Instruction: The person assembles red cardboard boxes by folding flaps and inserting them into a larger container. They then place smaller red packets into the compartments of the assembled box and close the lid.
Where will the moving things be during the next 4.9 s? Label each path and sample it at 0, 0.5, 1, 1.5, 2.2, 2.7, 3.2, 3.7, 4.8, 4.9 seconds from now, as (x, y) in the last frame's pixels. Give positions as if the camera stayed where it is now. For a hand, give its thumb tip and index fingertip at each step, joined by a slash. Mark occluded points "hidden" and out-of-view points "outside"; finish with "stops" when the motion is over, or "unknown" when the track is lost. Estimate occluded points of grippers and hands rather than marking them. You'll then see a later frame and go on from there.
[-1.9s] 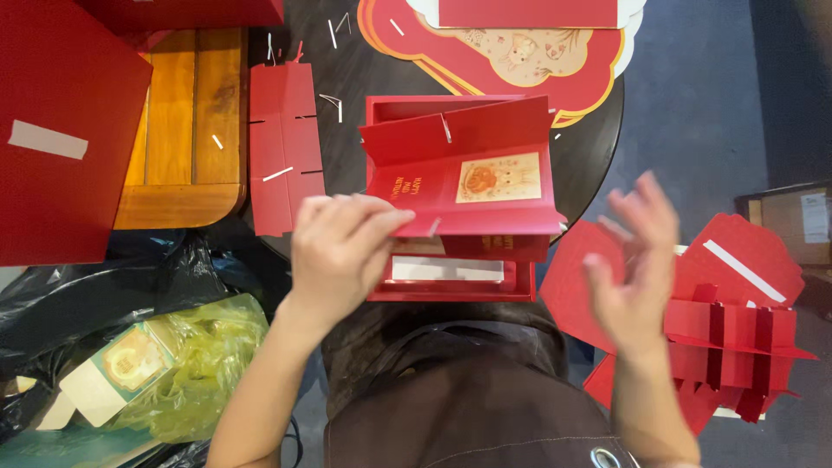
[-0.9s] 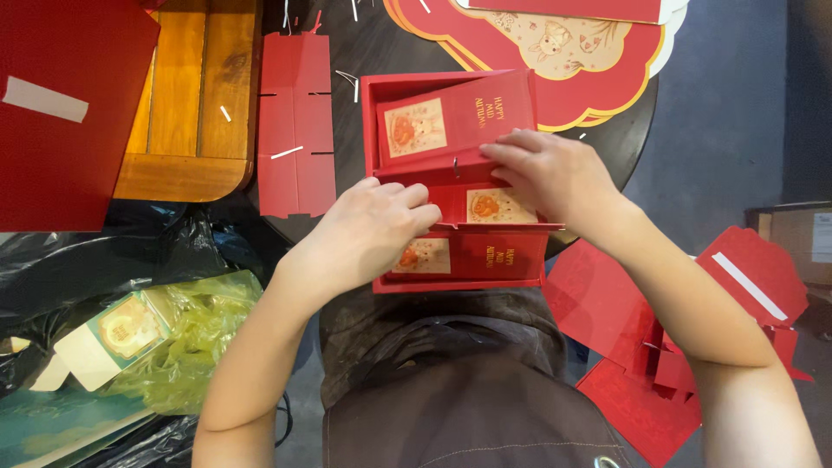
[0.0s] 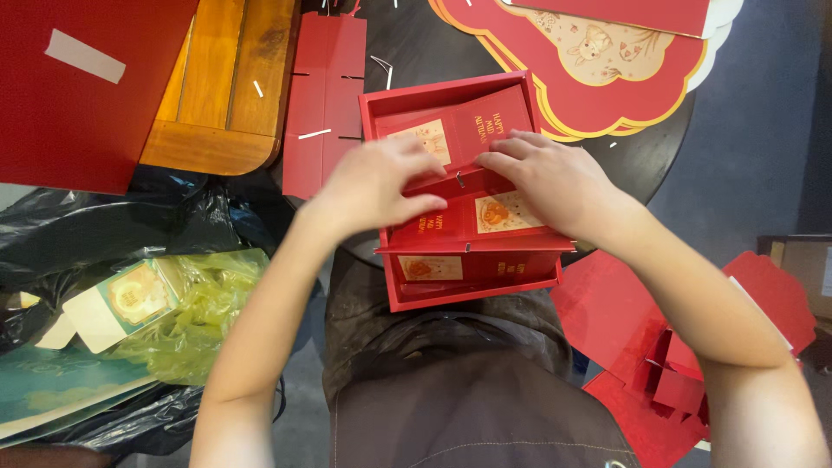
red cardboard box tray: (460, 191) (461, 200) (449, 206) (455, 205) (447, 189) (439, 194) (438, 196) (429, 213) (433, 220) (434, 221)
printed red folded insert: (465, 198) (467, 205) (456, 207) (458, 209) (447, 196) (438, 198) (440, 199) (415, 218) (416, 227) (416, 227)
left hand: (438, 194)/(435, 166) (434, 204)/(450, 174) (426, 201)/(429, 186) (416, 204)/(441, 175) (429, 188)/(424, 154) (453, 238)/(459, 228) (453, 241)/(452, 237) (466, 254)/(470, 239) (457, 206)/(446, 168) (478, 206)/(464, 187)
right hand: (517, 184)/(482, 152) (521, 182)/(555, 97) (525, 187)/(520, 122) (531, 188)/(506, 168) (495, 157)/(494, 154) (491, 161)/(485, 157) (485, 181)/(482, 122) (515, 248)/(514, 212) (510, 260)/(512, 204) (512, 259)/(511, 199)

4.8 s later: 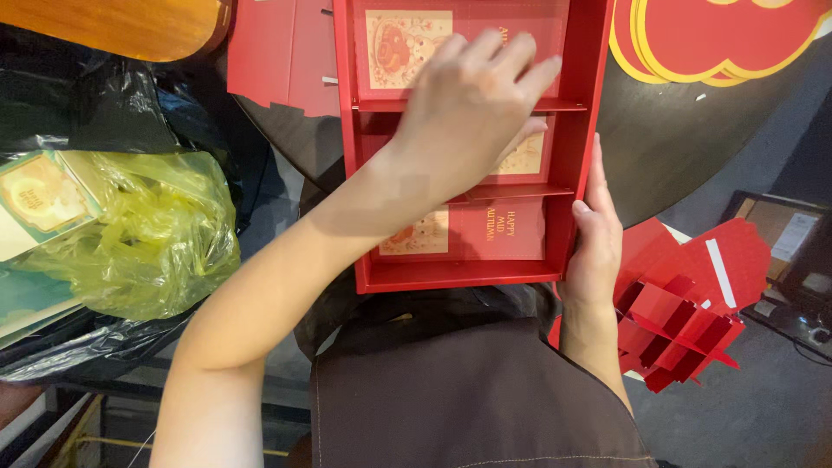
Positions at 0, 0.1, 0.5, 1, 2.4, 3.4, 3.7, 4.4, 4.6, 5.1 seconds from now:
red cardboard box tray: (468, 140) (471, 142) (474, 135) (473, 136) (473, 131) (514, 142) (505, 141) (527, 136) (527, 136) (531, 108)
printed red folded insert: (465, 146) (465, 146) (471, 138) (472, 139) (472, 136) (507, 143) (502, 141) (522, 138) (522, 138) (521, 110)
left hand: (535, 125)/(543, 65) (552, 131)/(544, 101) (530, 101)/(537, 102) (539, 104)/(541, 107) (444, 280)/(445, 262) (407, 234)/(374, 162) (402, 235)/(368, 161) (369, 182)/(364, 137) (391, 132)/(361, 65) (411, 118)/(378, 33)
right hand: (579, 208)/(590, 137) (583, 208)/(592, 130) (584, 205)/(608, 126) (593, 180)/(603, 110) (512, 281)/(528, 247) (434, 214)/(429, 177) (433, 203)/(430, 188) (449, 205)/(440, 159) (457, 115)/(459, 71) (425, 82)/(430, 77)

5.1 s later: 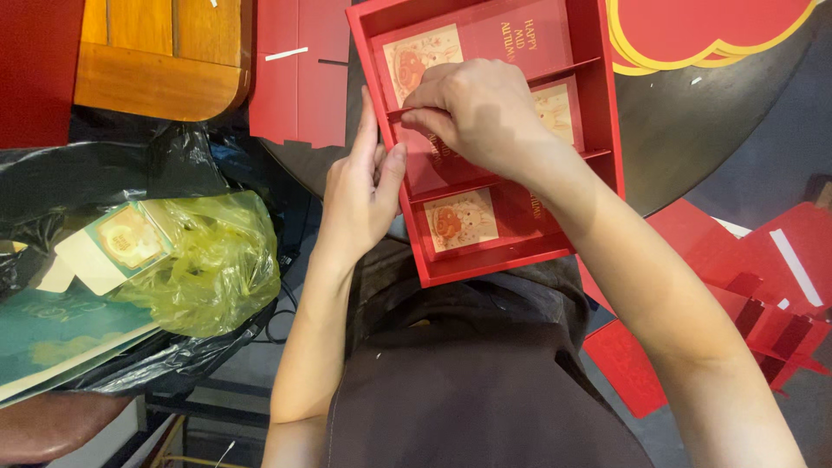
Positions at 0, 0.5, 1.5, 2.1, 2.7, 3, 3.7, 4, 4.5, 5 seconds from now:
red cardboard box tray: (486, 133) (519, 126) (540, 102) (524, 164) (573, 85) stops
printed red folded insert: (486, 133) (568, 87) stops
red slotted divider strip: (300, 68) (300, 68) (300, 68) (300, 68) outside (307, 28) outside outside (669, 99) (607, 249)
left hand: (400, 148)/(363, 80) (422, 169)/(399, 116) (409, 117)/(381, 49) (415, 174)/(396, 112) (364, 93)/(306, 48) (371, 115)/(324, 56) (413, 80)/outside (542, 93)/outside (516, 115)/(561, 69) (447, 234)/(469, 217)
right hand: (406, 116)/(412, 110) (635, 123)/(659, 69) (660, 158)/(703, 86) (738, 43)/outside (663, 84)/(707, 6) outside outside outside (700, 137)/(788, 41) (626, 246)/(636, 223)

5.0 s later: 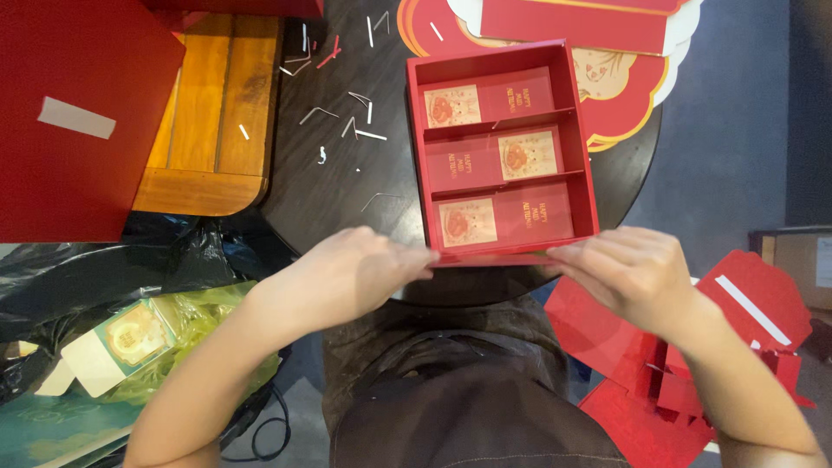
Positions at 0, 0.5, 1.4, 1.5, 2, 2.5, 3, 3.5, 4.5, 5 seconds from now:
red cardboard box tray: (501, 156) (502, 134) (458, 232) (446, 230) stops
red slotted divider strip: (487, 257) (332, 92) (474, 203) (475, 204) (445, 230) stops
left hand: (409, 274)/(426, 259) (239, 217)/(235, 183) (379, 255)/(389, 237) (391, 258)/(398, 239) (405, 264)/(406, 256) (395, 270)/(403, 253) (421, 265)/(430, 239) (405, 263)/(420, 236) (406, 265)/(433, 226) (409, 264)/(437, 233)
right hand: (558, 270)/(558, 250) (423, 251)/(437, 219) (566, 300)/(558, 275) (561, 293)/(567, 257) (526, 216)/(522, 205) (527, 223)/(517, 210) (528, 218)/(517, 206) (525, 223)/(518, 215) (531, 225)/(522, 213) (532, 223)/(510, 208)

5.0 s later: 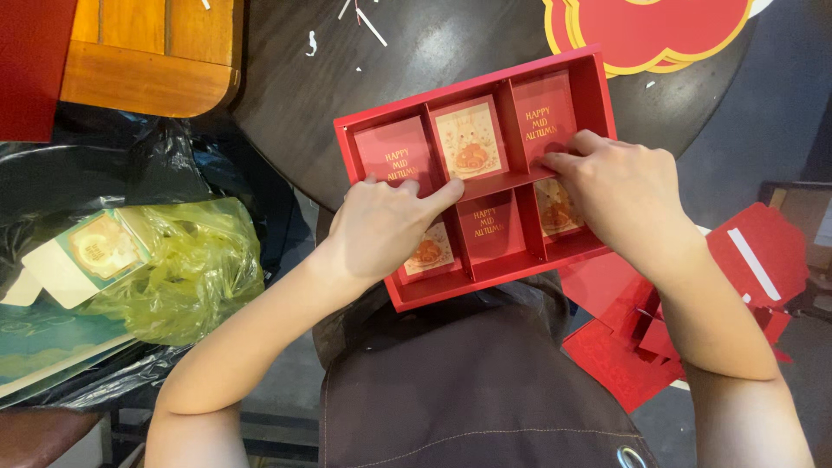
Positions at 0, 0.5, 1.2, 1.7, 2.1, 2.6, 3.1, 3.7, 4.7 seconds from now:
red cardboard box tray: (481, 178) (481, 178) (467, 176) (458, 177) (448, 187) (450, 182) (448, 181) (453, 185) (454, 178)
red slotted divider strip: (487, 185) (497, 184) (493, 184) (469, 190) (470, 193) (466, 190) stops
left hand: (421, 212)/(458, 179) (480, 196)/(481, 190) (467, 206)/(477, 154) (382, 215)/(381, 210) (372, 219)/(380, 210) (375, 212)/(379, 212) (375, 217)/(385, 210) (380, 218)/(387, 207) (387, 212)/(391, 204)
right hand: (570, 178)/(547, 156) (542, 188)/(527, 166) (580, 168)/(584, 128) (453, 193)/(436, 180) (451, 202)/(443, 190) (466, 207)/(458, 201) (466, 237)/(450, 207) (471, 234)/(465, 219) (488, 234)/(493, 230)

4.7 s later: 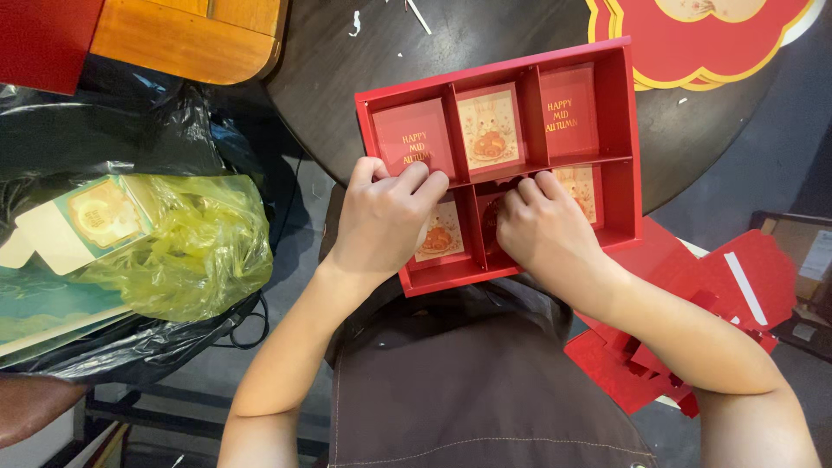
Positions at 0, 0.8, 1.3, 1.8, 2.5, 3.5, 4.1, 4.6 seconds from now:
red cardboard box tray: (504, 166) (504, 168) (503, 167) (506, 167) (486, 183) (516, 172) (509, 175) (527, 176)
red slotted divider strip: (502, 178) (504, 177) (501, 177) (507, 174) (476, 195) (513, 181) (511, 181) (523, 181)
left hand: (428, 195)/(435, 187) (426, 196)/(433, 189) (425, 197)/(431, 191) (419, 202)/(419, 184) (589, 186)/(590, 179) (375, 214)/(346, 160) (402, 236)/(373, 173) (390, 214)/(380, 172)
right hand: (519, 229)/(524, 225) (517, 224)/(512, 214) (509, 225)/(494, 203) unknown

